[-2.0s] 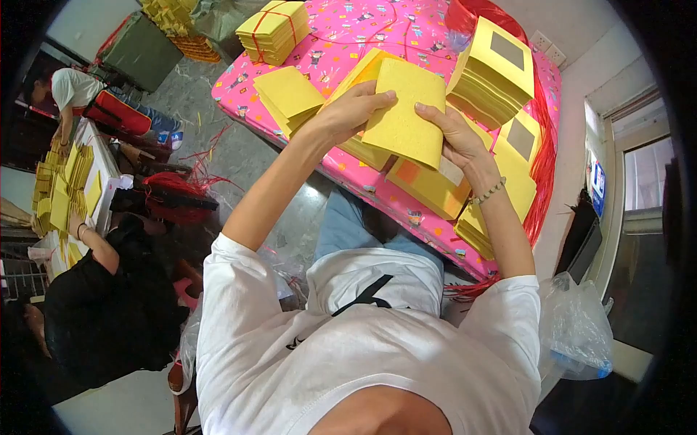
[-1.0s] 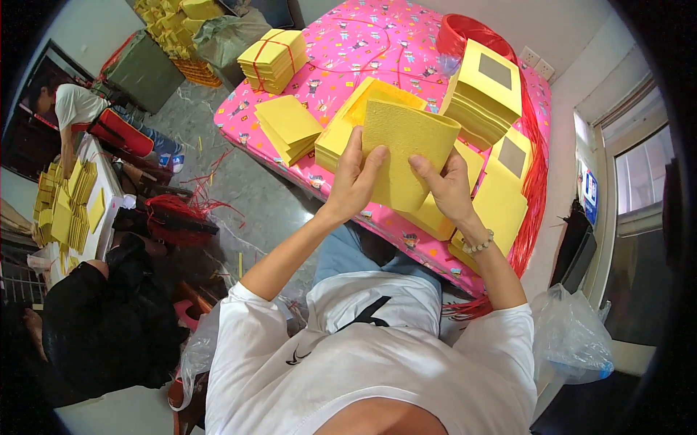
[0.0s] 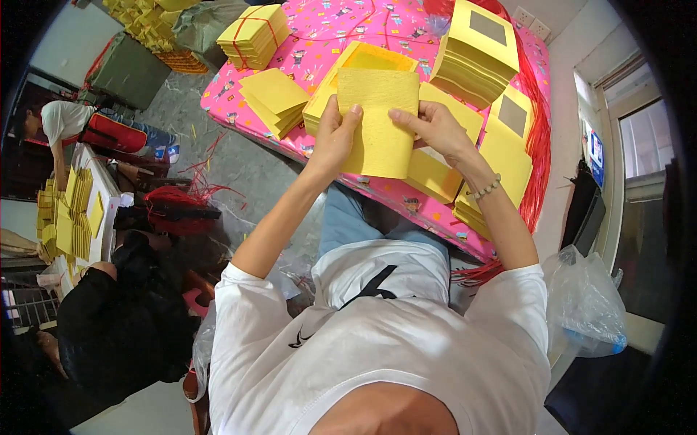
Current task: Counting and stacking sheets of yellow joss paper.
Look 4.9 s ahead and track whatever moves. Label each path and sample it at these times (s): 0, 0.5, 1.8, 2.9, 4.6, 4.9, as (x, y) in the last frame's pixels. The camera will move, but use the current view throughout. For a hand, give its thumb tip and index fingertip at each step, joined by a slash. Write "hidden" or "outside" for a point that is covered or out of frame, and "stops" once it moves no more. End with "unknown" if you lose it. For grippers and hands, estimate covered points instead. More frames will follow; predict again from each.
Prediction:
bunch of yellow joss paper sheets: (378, 122) (368, 119) (311, 120) (281, 98) (269, 96) (269, 96)
left hand: (360, 105)/(361, 96) (349, 104)/(350, 92) (294, 110)/(297, 99) (270, 97)/(267, 94) (331, 122)/(329, 111) (331, 123)/(329, 112)
right hand: (395, 109)/(392, 115) (383, 133)/(382, 134) (369, 96)/(369, 95) (373, 121)/(371, 102) (375, 125)/(385, 127) unknown

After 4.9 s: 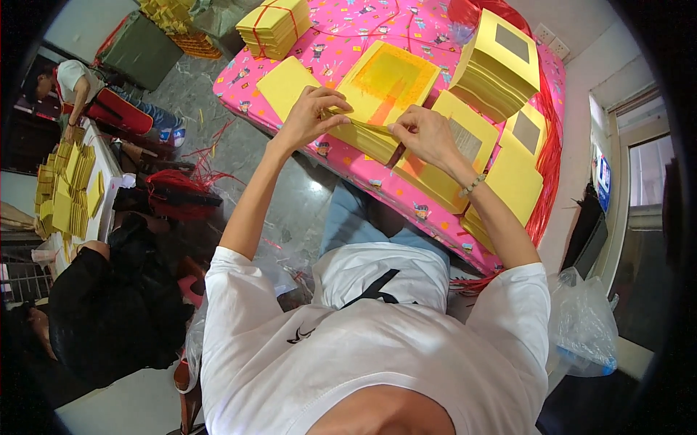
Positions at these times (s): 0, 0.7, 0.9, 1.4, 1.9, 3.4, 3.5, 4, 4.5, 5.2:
bunch of yellow joss paper sheets: (386, 87) (394, 80) (398, 70) (407, 101) (409, 120) (428, 134) (427, 136) (408, 143) (392, 135) (364, 133)
left hand: (348, 121)/(346, 110) (364, 115)/(365, 101) (354, 99)/(361, 87) (374, 113)/(372, 92) (393, 106)/(394, 94) (411, 121)/(409, 101) (408, 124)/(406, 103) (385, 135)/(382, 112) (368, 126)/(365, 106) (344, 131)/(339, 115)

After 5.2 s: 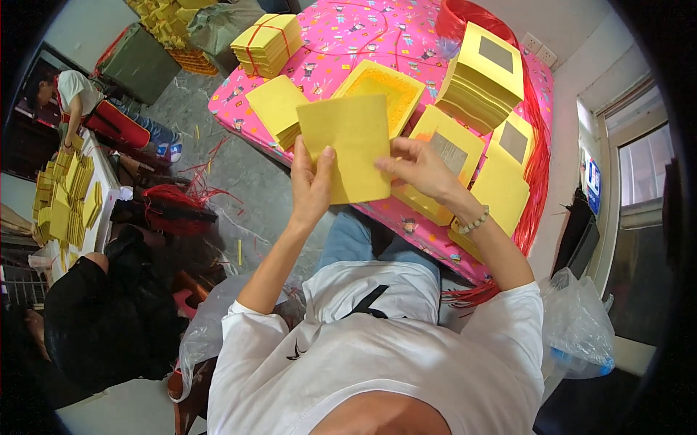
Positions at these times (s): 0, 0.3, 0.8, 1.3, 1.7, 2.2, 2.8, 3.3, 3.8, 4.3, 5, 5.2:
bunch of yellow joss paper sheets: (347, 149) (356, 170) (314, 143) (276, 90) (286, 107) (286, 109) (288, 109) (277, 103) stops
bunch of yellow joss paper sheets: (387, 89) (387, 89) (387, 89) (387, 89) (387, 89) (387, 89) (387, 89) (364, 99) (367, 99) (368, 98) stops
left hand: (330, 148)/(326, 132) (338, 167)/(332, 145) (297, 147)/(289, 131) (264, 91)/(263, 87) (275, 107)/(274, 105) (277, 109)/(274, 107) (282, 112)/(266, 111) (326, 126)/(321, 110) (340, 141)/(336, 129) (340, 141)/(337, 129) (343, 142)/(338, 127) (344, 137)/(344, 124)
right hand: (380, 157)/(376, 160) (384, 143)/(378, 148) (357, 174)/(357, 170) (377, 155)/(382, 130) (378, 156)/(382, 131) (378, 155)/(382, 130) (376, 160)/(381, 133) (376, 146)/(383, 146) (375, 142)/(384, 146) (376, 141)/(383, 145) (376, 140)/(382, 145) (378, 132)/(383, 138)

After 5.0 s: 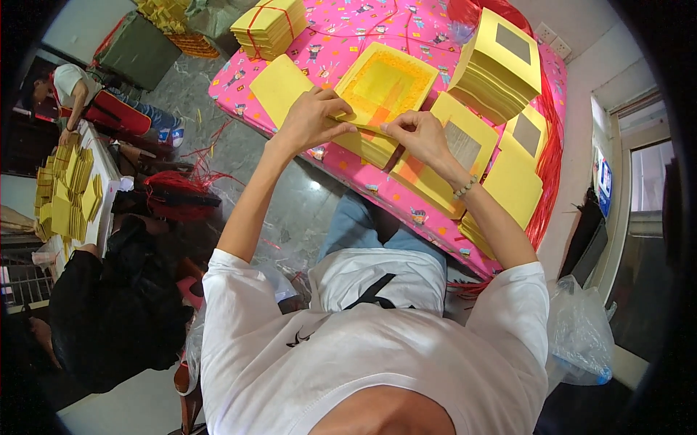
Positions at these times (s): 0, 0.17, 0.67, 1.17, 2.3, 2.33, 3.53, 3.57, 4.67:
bunch of yellow joss paper sheets: (384, 89) (386, 87) (387, 81) (393, 99) (392, 112) (392, 112) (390, 136) (391, 136) (367, 119)
left hand: (351, 130)/(345, 114) (352, 124)/(352, 111) (345, 99)/(354, 87) (364, 101)/(354, 75) (375, 97)/(384, 95) (376, 97)/(385, 96) (370, 118)/(368, 98) (370, 118)/(368, 98) (352, 97)/(358, 91)
right hand: (386, 128)/(392, 132) (389, 119)/(393, 126) (403, 106)/(433, 76) (396, 124)/(401, 93) (412, 120)/(402, 103) (412, 121)/(402, 104) (422, 109)/(411, 104) (426, 105)/(413, 100) (387, 116)/(388, 133)

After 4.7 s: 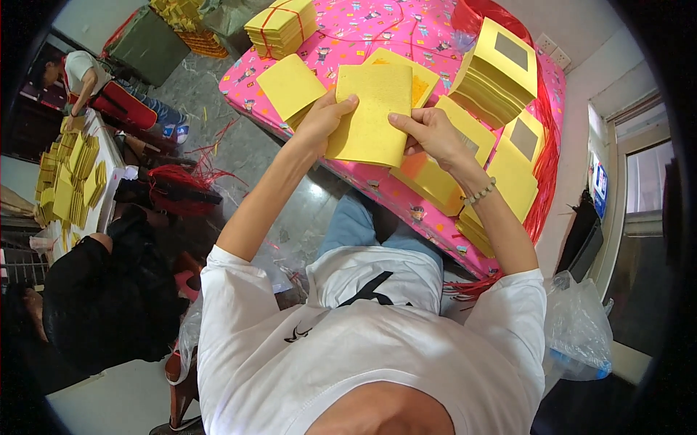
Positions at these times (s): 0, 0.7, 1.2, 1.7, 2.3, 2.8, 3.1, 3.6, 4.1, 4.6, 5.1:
bunch of yellow joss paper sheets: (371, 114) (335, 88) (284, 73) (293, 87) (298, 89) (293, 87) (292, 79) stops
bunch of yellow joss paper sheets: (417, 79) (417, 79) (417, 79) (417, 79) (417, 79) (375, 87) (380, 87) (385, 86) (386, 84) (394, 78) (397, 95)
left hand: (358, 95)/(363, 91) (324, 86)/(325, 77) (268, 72)/(271, 68) (281, 85)/(279, 83) (291, 89)/(275, 91) (273, 87)/(256, 90) (315, 97)/(307, 83) (351, 122)/(348, 113) (351, 122)/(346, 114) (359, 107)/(369, 96) (373, 108)/(381, 93)
right hand: (391, 114)/(391, 130) (373, 135)/(373, 143) (384, 124)/(392, 106) (390, 134)/(396, 112) (388, 140)/(394, 114) (391, 139)/(398, 136) (394, 133)/(401, 135) (394, 132)/(399, 133) (393, 132)/(398, 134) (398, 119)/(415, 92) (397, 130)/(410, 91)

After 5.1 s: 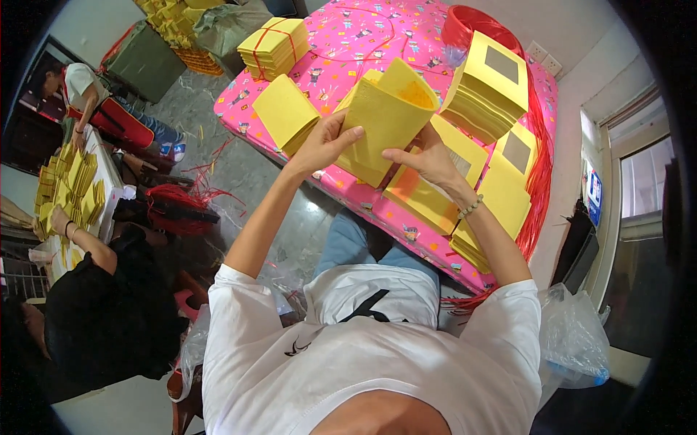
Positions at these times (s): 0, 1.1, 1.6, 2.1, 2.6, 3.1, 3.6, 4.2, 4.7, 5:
bunch of yellow joss paper sheets: (383, 125) (386, 130) (389, 132) (392, 136) (388, 146) (375, 149) (363, 150) (313, 149) (276, 100) (283, 107)
left hand: (364, 131)/(372, 116) (369, 106)/(375, 108) (375, 113)/(374, 106) (373, 132)/(371, 114) (369, 138)/(365, 126) (357, 136)/(356, 119) (343, 140)/(341, 119) (291, 153)/(285, 137) (258, 101)/(262, 97) (269, 107)/(268, 106)
right hand: (387, 153)/(400, 112) (403, 141)/(394, 132) (399, 147)/(394, 127) (402, 139)/(397, 128) (413, 128)/(404, 126) (404, 134)/(395, 137) (384, 158)/(380, 162) (354, 176)/(363, 183) (378, 156)/(386, 129) (376, 157)/(384, 130)

